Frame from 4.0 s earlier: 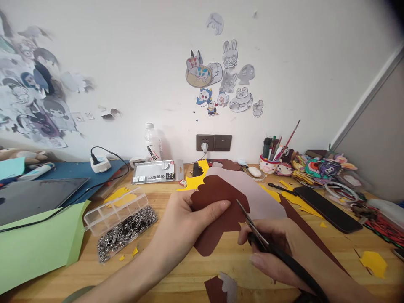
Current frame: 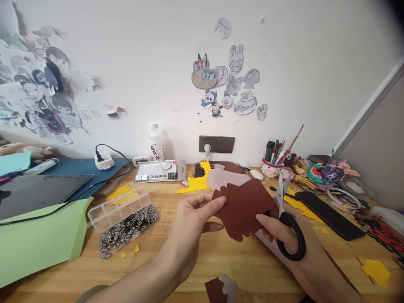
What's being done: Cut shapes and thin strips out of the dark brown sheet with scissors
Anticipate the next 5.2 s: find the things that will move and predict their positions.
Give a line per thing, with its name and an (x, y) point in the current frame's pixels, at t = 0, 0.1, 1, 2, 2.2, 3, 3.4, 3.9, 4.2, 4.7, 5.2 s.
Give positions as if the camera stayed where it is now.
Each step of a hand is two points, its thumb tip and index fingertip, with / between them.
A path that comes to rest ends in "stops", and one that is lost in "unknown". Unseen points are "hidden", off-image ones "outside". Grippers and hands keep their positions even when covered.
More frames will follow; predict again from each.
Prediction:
dark brown paper cutout: (244, 207) (244, 207) (243, 211) (222, 185) (220, 184) (228, 192) (228, 192) (228, 196) (237, 214) (241, 238) (242, 241)
black-handled scissors: (282, 212) (285, 210) (291, 212) (262, 224) (256, 234) (261, 244) (261, 245) (280, 217) (278, 219) (280, 216) (282, 214)
left hand: (226, 198)/(230, 203) (228, 200)/(230, 205) (248, 230)/(252, 224) (225, 197)/(227, 190) (224, 195)/(226, 188) (234, 203)/(241, 205) (234, 204)/(242, 206) (234, 208)/(234, 201) (244, 223)/(244, 211) (251, 230)/(252, 225) (251, 234)/(252, 223)
right hand: (257, 213)/(273, 225) (259, 211)/(275, 225) (263, 209)/(262, 198) (248, 229)/(237, 218) (243, 245)/(234, 234) (246, 258)/(236, 245) (247, 263)/(238, 249) (255, 219)/(248, 205) (260, 227)/(251, 207) (257, 215)/(258, 187) (257, 217)/(256, 192)

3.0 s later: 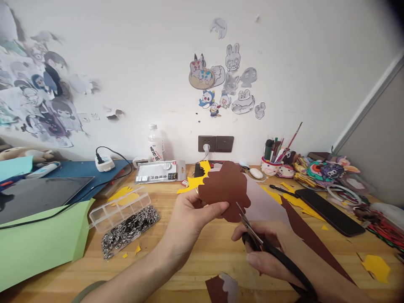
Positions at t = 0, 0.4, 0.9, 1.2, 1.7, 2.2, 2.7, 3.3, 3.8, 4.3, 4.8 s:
dark brown paper cutout: (225, 190) (225, 190) (226, 194) (235, 212) (239, 236) (240, 238) (238, 247) (229, 241) (230, 246) (231, 247) (230, 250)
black-handled scissors: (259, 241) (259, 242) (277, 214) (275, 216) (277, 213) (279, 211) (279, 217) (263, 236) (260, 241) (260, 236) (254, 242)
left hand: (231, 201)/(238, 203) (231, 202)/(239, 204) (231, 206)/(232, 200) (242, 221)/(242, 209) (248, 227)/(250, 223) (249, 231)/(249, 221) (249, 229)/(249, 227) (238, 210)/(240, 214) (236, 213)/(236, 220) (232, 208)/(235, 215) (232, 211)/(229, 209)
right hand: (244, 255)/(234, 242) (245, 260)/(236, 247) (253, 217)/(246, 203) (257, 224)/(249, 205) (254, 213)/(256, 185) (255, 215)/(253, 190) (252, 217)/(250, 195) (248, 251)/(229, 225) (244, 258)/(228, 240) (250, 240)/(239, 244) (240, 257)/(231, 259)

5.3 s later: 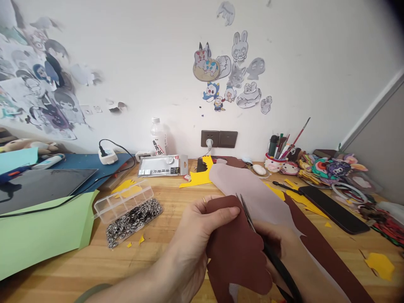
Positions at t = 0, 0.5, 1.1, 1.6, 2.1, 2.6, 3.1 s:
dark brown paper cutout: (236, 247) (237, 248) (237, 246) (236, 246) (234, 239) (232, 242) (230, 251)
black-handled scissors: (258, 238) (259, 239) (259, 238) (259, 239) (265, 225) (267, 222) (270, 223)
left hand: (239, 209)/(235, 209) (240, 208)/(236, 208) (239, 208)/(236, 210) (239, 208)/(238, 209) (238, 204)/(236, 208) (244, 209)/(240, 216) (255, 219)/(249, 225)
right hand: (239, 252)/(241, 253) (243, 250)/(249, 260) (242, 251)/(239, 252) (243, 249)/(236, 249) (247, 238)/(245, 238) (248, 234)/(239, 227) (245, 226)/(248, 228)

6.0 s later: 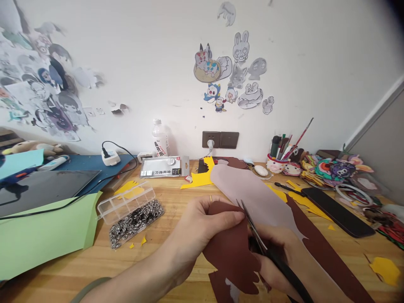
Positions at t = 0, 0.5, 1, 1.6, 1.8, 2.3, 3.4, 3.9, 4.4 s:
dark brown paper cutout: (232, 247) (227, 247) (222, 244) (213, 239) (212, 239) (210, 240) (228, 257) (233, 214) (239, 203)
black-handled scissors: hidden (264, 247) (265, 248) (265, 251) (265, 252) (267, 254) (266, 232) (286, 218) (299, 218)
left hand: (246, 213)/(244, 219) (245, 215)/(247, 218) (244, 216)/(244, 220) (238, 223)/(241, 223) (236, 226)/(239, 229) (235, 227)/(235, 231) (259, 263)/(246, 227) (244, 212)/(238, 219) (227, 204)/(244, 212)

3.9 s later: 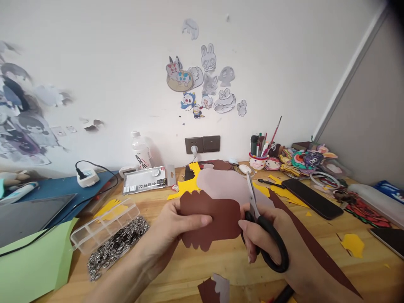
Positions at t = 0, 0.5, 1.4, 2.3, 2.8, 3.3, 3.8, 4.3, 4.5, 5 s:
dark brown paper cutout: (208, 221) (211, 209) (191, 212) (187, 207) (189, 209) (189, 208) (189, 207) (189, 206) stops
black-handled scissors: (256, 215) (266, 213) (243, 242) (247, 239) (246, 240) (247, 240) (248, 241) (249, 240) stops
left hand: (216, 217)/(213, 224) (195, 213)/(214, 218) (211, 213)/(203, 217) (207, 207)/(204, 201) (209, 208)/(201, 195) (208, 209)/(200, 195) (204, 210)/(193, 184) (204, 211)/(196, 189) (205, 209)/(194, 185) (208, 205)/(199, 178)
right hand: (235, 218)/(239, 226) (241, 213)/(243, 216) (224, 255)/(217, 240) (228, 259)/(224, 241) (228, 261)/(225, 243) unknown

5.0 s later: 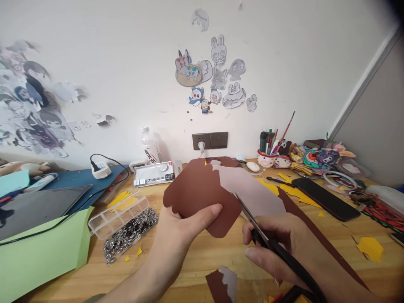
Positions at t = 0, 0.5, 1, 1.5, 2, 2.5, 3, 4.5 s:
dark brown paper cutout: (202, 197) (201, 195) (201, 195) (199, 194) (196, 188) (200, 193) (199, 192) (209, 204)
black-handled scissors: (264, 237) (266, 238) (266, 238) (267, 238) (272, 232) (265, 237) stops
left hand: (221, 199)/(210, 172) (220, 197)/(207, 171) (220, 199)/(207, 169) (218, 197)/(206, 170) (210, 189)/(204, 185) (210, 191)/(209, 186) (208, 191)/(209, 185) (219, 204)/(216, 198)
right hand: (244, 251)/(252, 254) (246, 256)/(255, 257) (247, 258)/(258, 260) (248, 256)/(248, 251) (254, 249)/(250, 245) (249, 249)/(253, 254) (251, 250)/(254, 254) (254, 256)/(258, 259)

